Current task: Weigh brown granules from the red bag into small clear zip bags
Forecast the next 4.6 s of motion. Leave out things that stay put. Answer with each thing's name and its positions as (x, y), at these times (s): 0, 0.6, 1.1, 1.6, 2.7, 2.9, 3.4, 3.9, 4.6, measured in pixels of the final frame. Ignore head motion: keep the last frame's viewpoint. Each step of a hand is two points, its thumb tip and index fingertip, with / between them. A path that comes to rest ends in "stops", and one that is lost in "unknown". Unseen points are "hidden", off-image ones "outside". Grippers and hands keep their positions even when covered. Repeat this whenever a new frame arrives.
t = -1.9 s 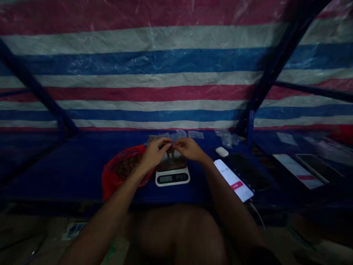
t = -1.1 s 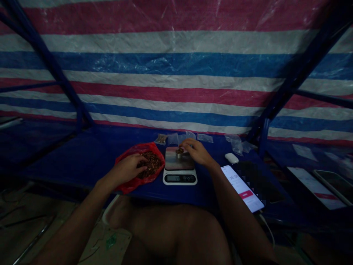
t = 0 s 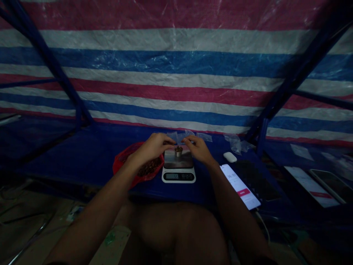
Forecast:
small clear zip bag: (172, 136) (172, 136) (172, 136) (172, 136) (167, 134) (160, 130) (141, 145) (159, 176) (167, 190)
left hand: (175, 146)/(178, 145) (180, 149)/(184, 146) (175, 146)/(182, 142) (170, 134)/(172, 132) (168, 135)/(170, 126) (163, 129)/(165, 121) (144, 142)/(141, 136) (156, 158)/(152, 140) (171, 195)/(172, 172)
right hand: (183, 139)/(181, 143) (184, 139)/(183, 144) (184, 139)/(182, 143) (189, 136)/(185, 135) (189, 138)/(187, 134) (189, 137)/(187, 134) (187, 137)/(184, 136) stops

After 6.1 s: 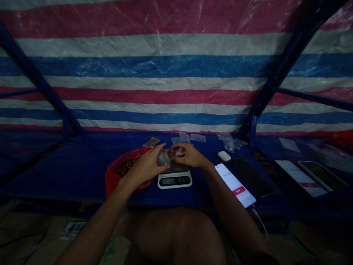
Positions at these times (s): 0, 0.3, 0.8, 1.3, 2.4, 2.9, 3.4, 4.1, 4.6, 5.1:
small clear measuring cup: (175, 152) (175, 154) (174, 154) (173, 153) (170, 148) (171, 145) (175, 150) (174, 150) (174, 154) (171, 159)
small clear zip bag: (163, 158) (163, 157) (161, 158) (164, 156) (165, 155) (162, 151) (153, 146) (162, 138) (161, 141) (161, 145)
left hand: (168, 165)/(167, 144) (169, 162)/(166, 141) (170, 164)/(165, 143) (170, 159)/(168, 143) (174, 156)/(168, 142) (171, 153)/(166, 140) (160, 143)/(157, 142) (162, 132)/(163, 133) (165, 141)/(159, 132) (143, 169)/(143, 162)
right hand: (173, 158)/(169, 152) (172, 160)/(167, 151) (169, 161)/(165, 154) (169, 157)/(164, 153) (168, 149)/(165, 142) (169, 149)/(172, 144) (173, 153)/(170, 145) (170, 153)/(171, 148) (171, 152)/(172, 152) (174, 149)/(173, 150)

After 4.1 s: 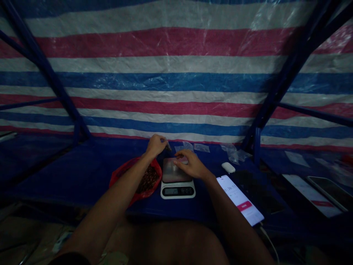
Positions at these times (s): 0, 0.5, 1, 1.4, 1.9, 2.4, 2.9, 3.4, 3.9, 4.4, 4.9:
small clear measuring cup: (179, 160) (178, 163) (175, 168) stops
small clear zip bag: (167, 146) (166, 150) (166, 154) stops
left hand: (167, 142)/(167, 142) (170, 150)/(164, 141) (146, 178)/(148, 170) (149, 178)/(152, 168) (150, 176)/(154, 174) (146, 173)/(151, 174) (157, 162)/(162, 163) (173, 163)/(177, 164) (174, 163)/(180, 164) (170, 158)/(178, 158) (171, 157)/(172, 158)
right hand: (174, 162)/(175, 157) (175, 161)/(176, 161) (178, 158)/(177, 160) (178, 158)/(177, 160) (178, 159)/(177, 161) (178, 159)/(177, 161) (180, 155)/(178, 154) (184, 150)/(184, 145) (185, 151)/(184, 145) (185, 151)/(183, 146) (185, 151)/(182, 149)

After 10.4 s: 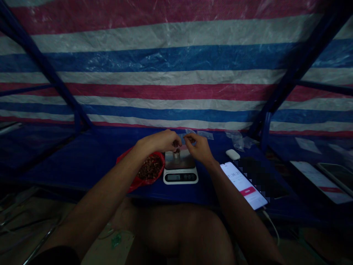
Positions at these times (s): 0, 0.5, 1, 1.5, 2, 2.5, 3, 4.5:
small clear zip bag: (168, 141) (168, 141) (168, 141) (168, 141) hidden hidden hidden (160, 144)
left hand: (176, 151)/(181, 150) (170, 145)/(176, 147) (158, 173)/(162, 167) (152, 163)/(157, 164) (175, 150)/(179, 150) (176, 150)/(181, 151) (174, 145)/(181, 144) (159, 145)/(163, 145)
right hand: (185, 139)/(182, 139) (185, 140)/(182, 139) (184, 141)/(180, 141) (184, 141)/(180, 141) (184, 141)/(181, 140) (184, 141)/(180, 141) (184, 141)/(181, 140) (177, 151)/(176, 147)

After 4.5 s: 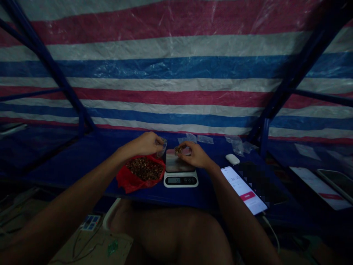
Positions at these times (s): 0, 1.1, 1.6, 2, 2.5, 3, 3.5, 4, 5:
small clear measuring cup: (180, 152) (180, 151) (179, 149) (179, 144) (177, 153) hidden hidden hidden hidden
small clear zip bag: (162, 147) (169, 154) (169, 152) (167, 149) (162, 149) (172, 156) stops
left hand: (161, 148)/(165, 148) (174, 162)/(174, 151) (176, 160)/(176, 150) (174, 155)/(176, 145) (158, 135)/(166, 134) (169, 144)/(171, 138) (170, 151)/(171, 151) stops
right hand: (178, 155)/(177, 151) (179, 156)/(175, 150) (176, 154)/(174, 145) (178, 148)/(178, 134) (176, 156)/(176, 147) (176, 149)/(177, 151) (175, 149)/(177, 153) (171, 152)/(173, 155) (173, 150)/(174, 153)

